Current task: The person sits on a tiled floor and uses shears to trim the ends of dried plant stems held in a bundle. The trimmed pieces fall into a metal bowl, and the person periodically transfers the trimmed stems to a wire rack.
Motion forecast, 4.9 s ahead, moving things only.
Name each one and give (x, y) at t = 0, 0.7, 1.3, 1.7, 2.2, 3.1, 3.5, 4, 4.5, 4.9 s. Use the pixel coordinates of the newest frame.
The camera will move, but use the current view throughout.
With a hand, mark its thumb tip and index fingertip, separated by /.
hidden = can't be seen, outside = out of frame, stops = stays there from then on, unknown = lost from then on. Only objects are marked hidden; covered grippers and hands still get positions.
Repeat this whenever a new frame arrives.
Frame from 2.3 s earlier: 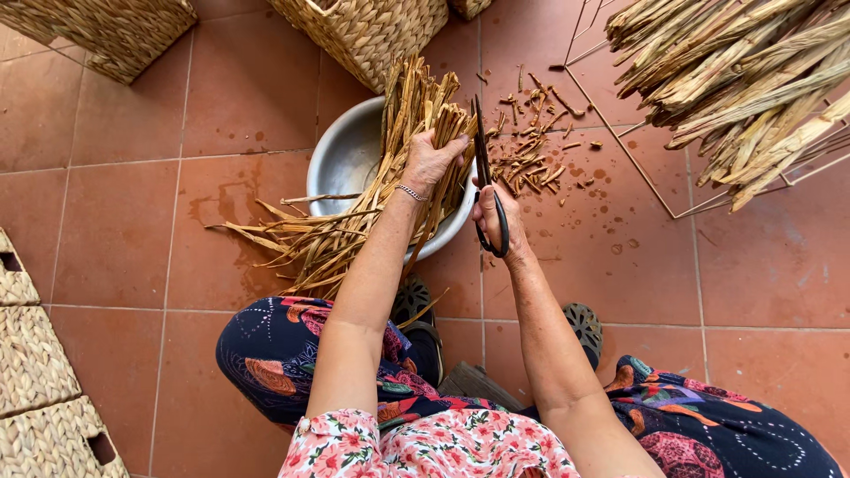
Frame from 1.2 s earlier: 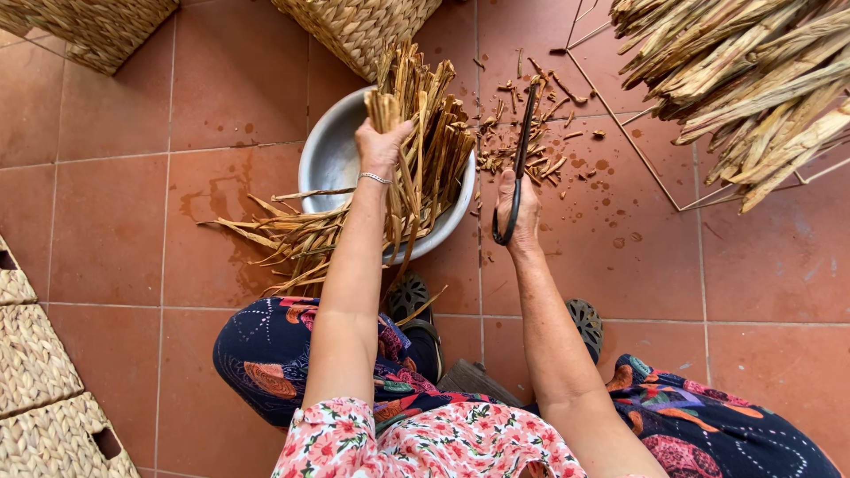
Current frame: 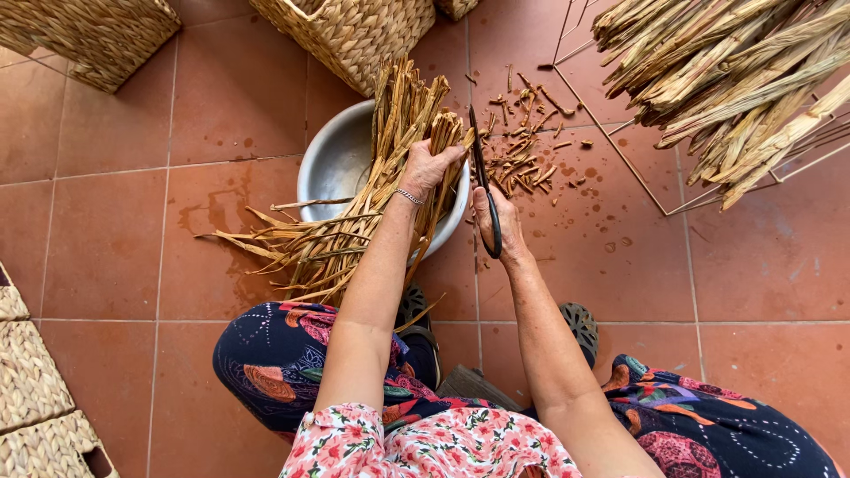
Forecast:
black metal shears: (483, 183) (517, 182) (480, 190) (475, 189) (504, 179) (490, 176) (505, 168) (481, 184) (528, 177) (518, 182)
bundle of dried plant stems: (436, 183) (406, 195) (429, 190) (430, 191) (405, 191) (422, 190) (430, 199) (439, 189) (402, 199) (426, 192)
left hand: (462, 148)/(461, 151) (422, 153)/(410, 141) (451, 155)/(445, 153) (458, 157)/(454, 157) (418, 145)/(411, 141) (435, 150)/(428, 141) (454, 166)/(449, 153) (460, 144)/(451, 137) (419, 145)/(408, 137) (438, 158)/(424, 148)
right hand: (479, 188)/(474, 197) (509, 182)/(499, 194) (471, 193)/(475, 189) (468, 194)/(473, 188) (495, 183)/(494, 202) (484, 185)/(479, 189) (496, 179)/(490, 189) (472, 194)/(475, 200) (517, 179)/(513, 200) (507, 185)/(503, 204)

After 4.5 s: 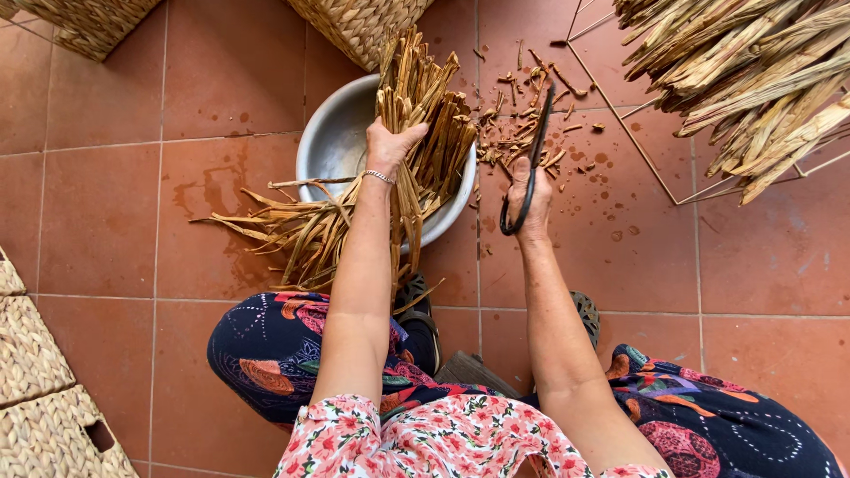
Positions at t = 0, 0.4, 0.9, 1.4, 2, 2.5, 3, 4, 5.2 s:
black metal shears: (534, 159) (522, 163) (486, 162) (485, 165) (482, 171) (532, 158) (515, 160) (483, 179) (492, 170)
bundle of dried plant stems: (402, 179) (426, 173) (434, 171) (438, 176) (439, 177) (430, 181) (433, 184) (440, 182) (439, 179)
left hand: (422, 123)/(410, 114) (440, 138)/(426, 127) (455, 128)/(450, 124) (462, 135)/(459, 132) (466, 134)/(466, 133) (448, 151)/(441, 145) (455, 152)/(448, 141) (468, 141)/(466, 139) (462, 139)/(456, 130)
right hand: (522, 161)/(517, 183) (511, 167)/(507, 187) (476, 176)/(481, 167) (478, 177)/(477, 169) (474, 179)/(476, 181) (520, 161)/(517, 182) (503, 165)/(499, 180) (474, 188)/(479, 192) (488, 181)/(490, 175)

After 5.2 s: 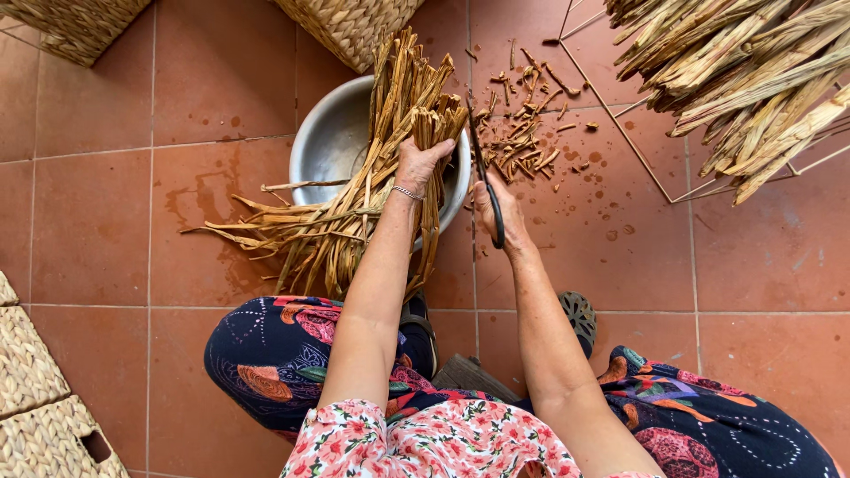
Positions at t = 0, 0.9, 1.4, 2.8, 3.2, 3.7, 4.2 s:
black metal shears: (482, 173) (473, 177) (486, 167) (406, 201) (402, 199) (398, 230) (398, 230)
bundle of dried plant stems: (430, 183) (430, 180) (421, 184) hidden (35, 213) (195, 124) (387, 91)
right hand: (479, 184)/(481, 177) (463, 185)/(471, 184) (474, 174)/(477, 182) (422, 208)/(411, 193) (425, 206)/(413, 188) (390, 199)/(396, 160) (325, 223)/(323, 118)

